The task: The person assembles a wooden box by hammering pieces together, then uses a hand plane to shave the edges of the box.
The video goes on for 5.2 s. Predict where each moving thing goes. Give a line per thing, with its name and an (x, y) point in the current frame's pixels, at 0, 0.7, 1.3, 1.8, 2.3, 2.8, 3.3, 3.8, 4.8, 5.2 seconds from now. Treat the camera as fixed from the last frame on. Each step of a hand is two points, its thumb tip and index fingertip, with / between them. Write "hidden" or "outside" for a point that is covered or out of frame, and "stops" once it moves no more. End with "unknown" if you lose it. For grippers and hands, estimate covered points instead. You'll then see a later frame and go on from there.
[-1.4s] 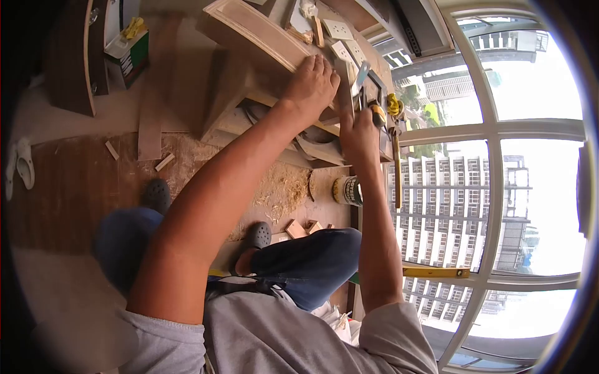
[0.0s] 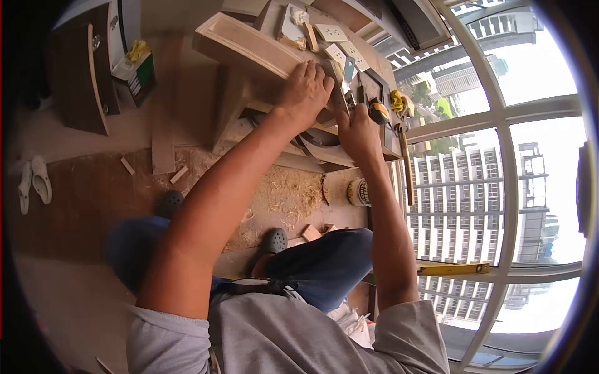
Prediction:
long narrow wooden box: (264, 60) (296, 75) (291, 71) (275, 65) (272, 60) (274, 62) (271, 59) (280, 65) stops
wooden hand plane: (341, 93) (392, 155) (356, 99) (340, 75) (343, 92) (347, 80) (343, 96) (395, 114) (347, 93) (344, 79)
left hand: (314, 94)/(320, 74) (342, 199)/(372, 156) (308, 118)/(322, 69) (306, 110)/(317, 69) (306, 105)/(320, 68) (303, 110)/(318, 66) (304, 104)/(318, 64) (305, 116)/(321, 66) (302, 108)/(314, 63) (301, 105)/(314, 60)
right hand: (339, 104)/(354, 110) (389, 167)/(379, 170) (357, 113)/(363, 122) (344, 88)/(356, 95) (339, 108)/(355, 110) (347, 91)/(359, 100) (340, 112)/(356, 118) (386, 130)/(381, 146) (347, 110)/(358, 115) (343, 86)/(355, 97)

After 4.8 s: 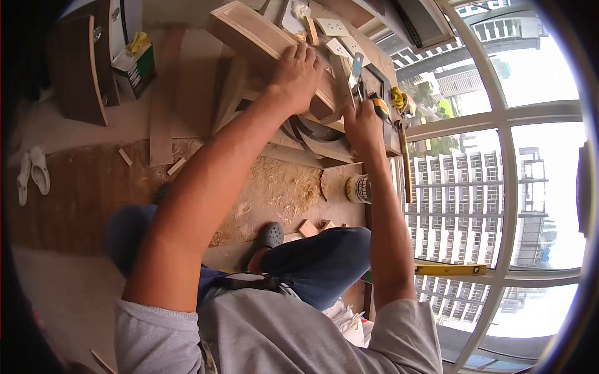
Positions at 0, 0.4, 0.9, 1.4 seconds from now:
wooden hand plane: (346, 86) (343, 72) (343, 91) (383, 135)
right hand: (345, 103)/(357, 109) (342, 79)/(354, 90) (342, 110)/(356, 117) (375, 158)/(378, 167)

